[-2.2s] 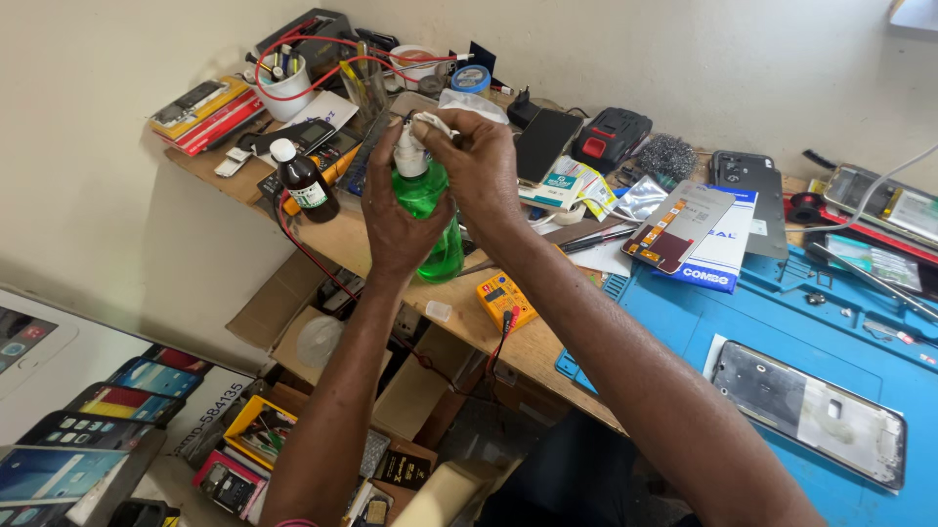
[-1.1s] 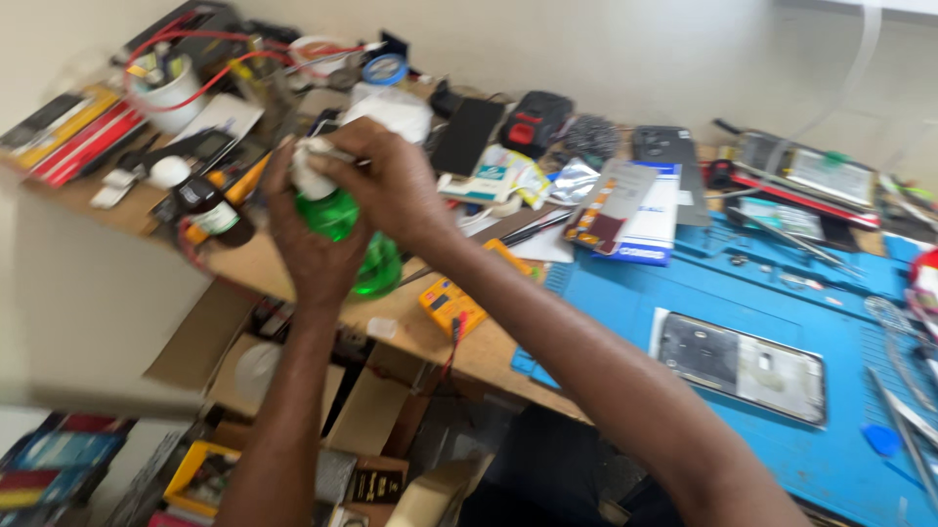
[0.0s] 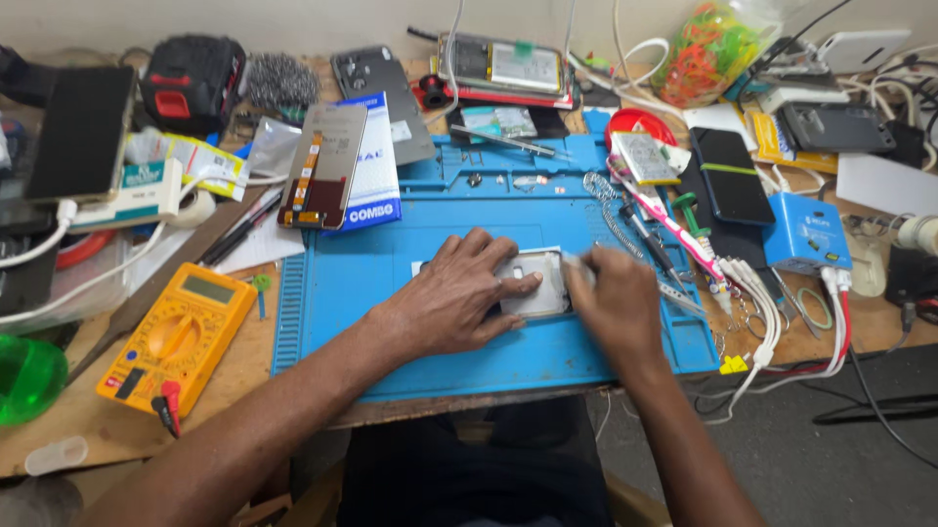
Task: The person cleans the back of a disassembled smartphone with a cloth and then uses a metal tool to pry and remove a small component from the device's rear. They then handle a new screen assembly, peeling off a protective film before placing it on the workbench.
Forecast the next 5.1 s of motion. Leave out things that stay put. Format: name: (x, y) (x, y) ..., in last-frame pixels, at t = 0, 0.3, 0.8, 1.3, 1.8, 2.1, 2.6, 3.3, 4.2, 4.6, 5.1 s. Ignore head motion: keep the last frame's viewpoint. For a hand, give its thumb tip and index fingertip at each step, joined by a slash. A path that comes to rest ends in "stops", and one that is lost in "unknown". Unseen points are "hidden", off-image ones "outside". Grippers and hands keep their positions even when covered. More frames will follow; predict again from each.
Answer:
small white cloth: (577, 265) (574, 277) (577, 300) (531, 247) (575, 229) (555, 248) (556, 247) (555, 247) (552, 250) (553, 280) (566, 305)
left hand: (519, 329)/(537, 284) (513, 323)/(530, 281) (509, 322)/(525, 279) (509, 326)/(526, 284) (510, 325)/(526, 283) (509, 326)/(525, 284) (505, 327)/(521, 286) (507, 327)/(523, 285) (504, 330)/(511, 282) stops
right hand: (570, 270)/(580, 271) (564, 272)/(578, 277) (561, 272)/(573, 274) (543, 255)/(541, 245) (566, 240)/(563, 233) (549, 255)/(554, 248) (551, 256)/(564, 252) (551, 255)/(564, 247) (552, 264)/(555, 256) (559, 284)/(555, 269) (573, 310)/(568, 296)

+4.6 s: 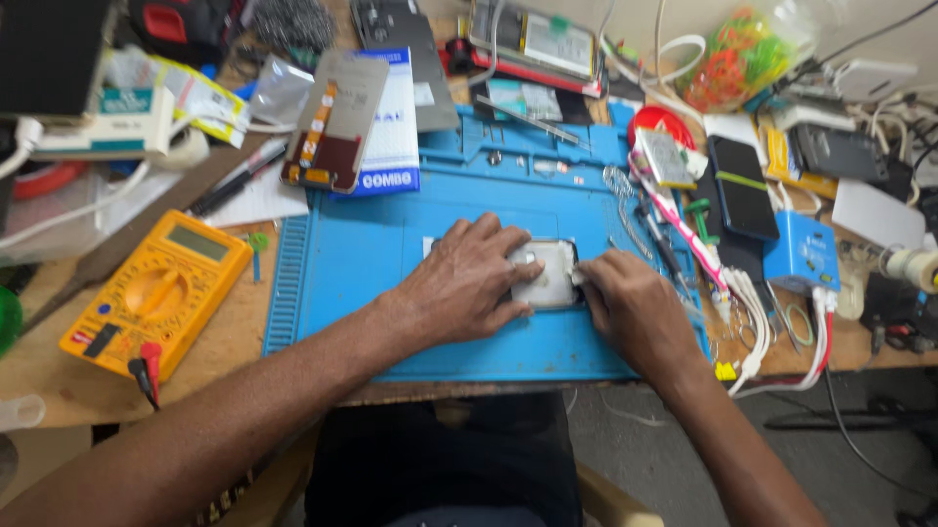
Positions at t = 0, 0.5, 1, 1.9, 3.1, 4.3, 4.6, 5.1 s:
small white cloth: (577, 274) (585, 300) (577, 256) (573, 238) (477, 243) (459, 234) (525, 237) (557, 236)
left hand: (523, 315)/(538, 270) (526, 317)/(536, 272) (525, 318)/(536, 273) (520, 317)/(531, 273) (528, 351)/(506, 286) (527, 373)/(510, 286) (531, 369)/(514, 284) (535, 370)/(519, 290)
right hand: (583, 278)/(581, 262) (592, 305)/(588, 291) (579, 272)/(587, 267) (577, 259)/(582, 255) (504, 247)/(499, 238) (483, 251)/(473, 231) (517, 255)/(506, 236) (546, 254)/(536, 238)

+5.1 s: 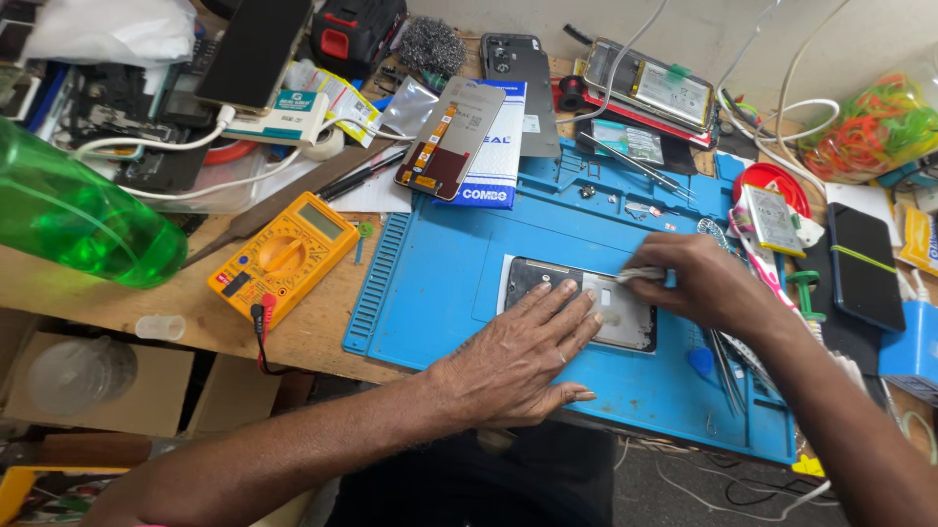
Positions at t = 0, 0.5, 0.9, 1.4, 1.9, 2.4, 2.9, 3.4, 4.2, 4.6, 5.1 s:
small white cloth: (640, 274) (626, 273) (531, 257) (525, 255) (703, 321) (691, 364) (691, 364) (691, 364) (691, 364) (749, 362) (638, 297)
black and silver phone frame: (580, 306) (581, 309) (584, 316) (580, 317) (584, 319) (593, 330) (618, 324) (597, 346) (553, 331) (554, 312) (568, 337)
left hand: (594, 399)/(591, 319) (594, 402)/(595, 319) (593, 408)/(592, 323) (587, 406)/(588, 324) (516, 337)/(530, 253) (519, 351)/(556, 265) (547, 292)/(560, 268) (592, 276)/(600, 263) (596, 269)/(602, 259) (619, 287)/(617, 261) (610, 286)/(606, 267)
right hand: (625, 290)/(618, 273) (609, 288)/(601, 270) (533, 271)/(522, 258) (527, 269)/(521, 256) (693, 326)/(670, 267) (594, 325)/(590, 279) (621, 321)/(615, 284) (633, 288)/(631, 253) (701, 350)/(704, 312) (755, 371)/(754, 350) (637, 298)/(639, 288)

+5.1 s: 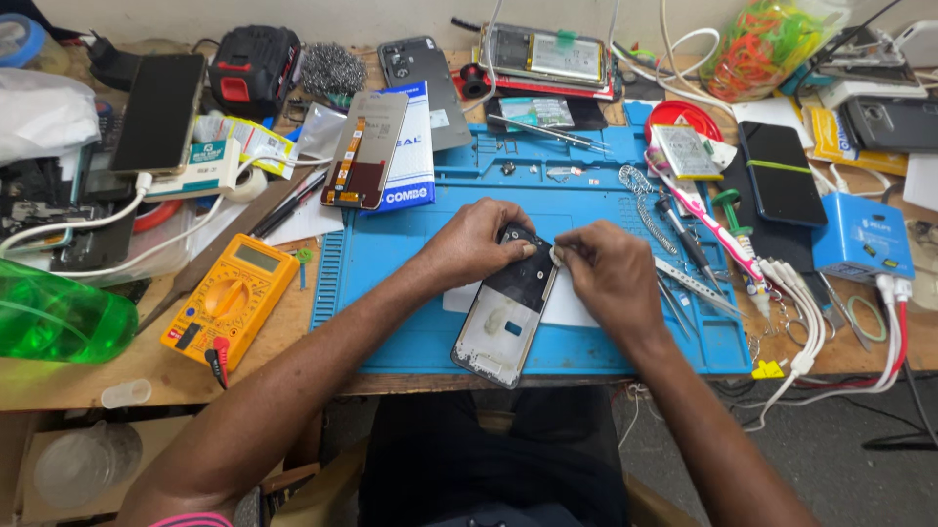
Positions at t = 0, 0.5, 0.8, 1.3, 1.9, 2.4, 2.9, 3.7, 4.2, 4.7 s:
small white cloth: (558, 255) (537, 243) (540, 239) (556, 239) (550, 230) (530, 227) (501, 231) (570, 268) (497, 238) (480, 238)
black and silver phone frame: (507, 307) (505, 309) (504, 309) (508, 309) (509, 305) (507, 306) (498, 314) (500, 285) (490, 282) (478, 282)
left hand: (531, 251)/(527, 235) (528, 252)/(523, 237) (529, 252)/(521, 235) (531, 257)/(536, 231) (529, 254)/(534, 223) (526, 260)/(527, 212) (528, 268)/(534, 212) (514, 333)/(533, 296) (500, 322)/(519, 290) (490, 324)/(506, 288)
right hand: (554, 256)/(555, 246) (549, 242)/(547, 237) (551, 244)/(548, 235) (567, 252)/(558, 234) (559, 252)/(549, 233) (521, 226)/(517, 214) (515, 229)/(510, 216) (573, 273)/(568, 262) (487, 248)/(482, 229) (453, 239)/(458, 228)

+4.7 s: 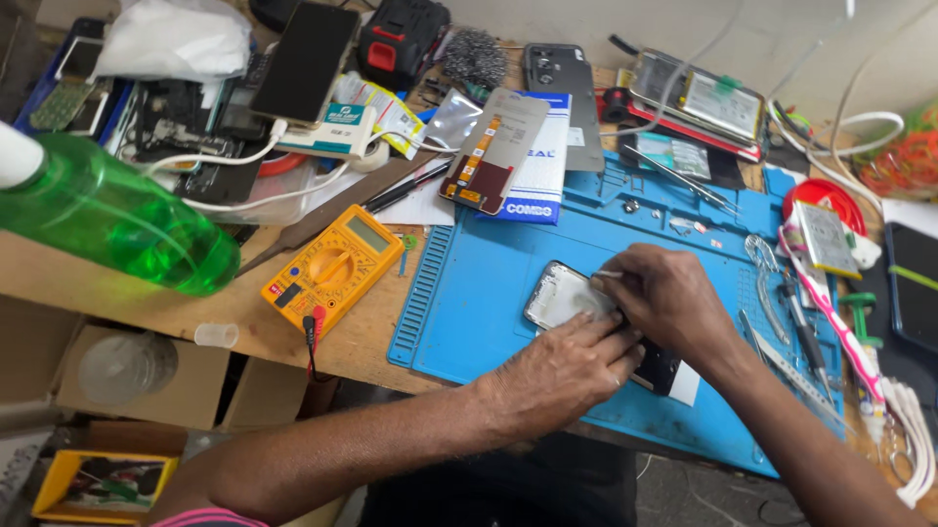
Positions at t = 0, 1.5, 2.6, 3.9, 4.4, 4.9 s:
small white cloth: (605, 278) (602, 274) (633, 296) (828, 381) (788, 393) (788, 393)
black and silver phone frame: (602, 328) (605, 332) (615, 333) (636, 339) (640, 341) (623, 363)
thin metal pry tool: hidden hidden hidden (801, 372) (814, 372) (802, 350)
left hand: (607, 377)/(633, 344) (605, 377)/(635, 348) (612, 377)/(646, 353) (656, 390)/(692, 323) (703, 347)/(704, 318) (680, 317)/(669, 318)
right hand: (580, 273)/(586, 263) (596, 286)/(608, 280) (631, 302)/(652, 301) (871, 406)/(871, 347) (841, 422)/(835, 389) (801, 371)/(819, 368)

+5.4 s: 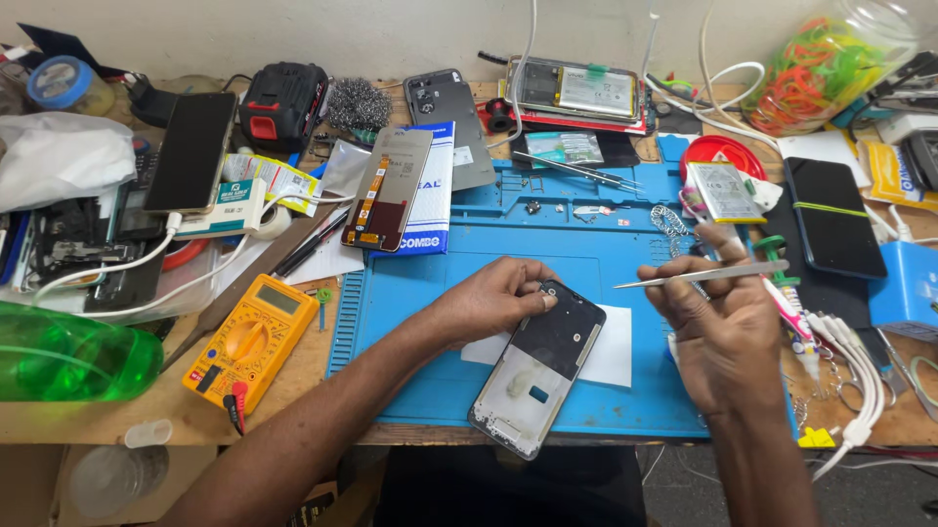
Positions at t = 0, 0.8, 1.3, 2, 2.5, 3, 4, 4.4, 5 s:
thin metal pry tool: (701, 275) (630, 268) (600, 275) (599, 279) (597, 275) (583, 267) (593, 276) (591, 270) (598, 275)
right hand: (681, 275)/(701, 241) (592, 271)/(602, 263) (570, 280)/(583, 270) (568, 281)/(581, 275) (569, 276)/(584, 268) (551, 271)/(571, 262) (561, 274)/(580, 265) stops

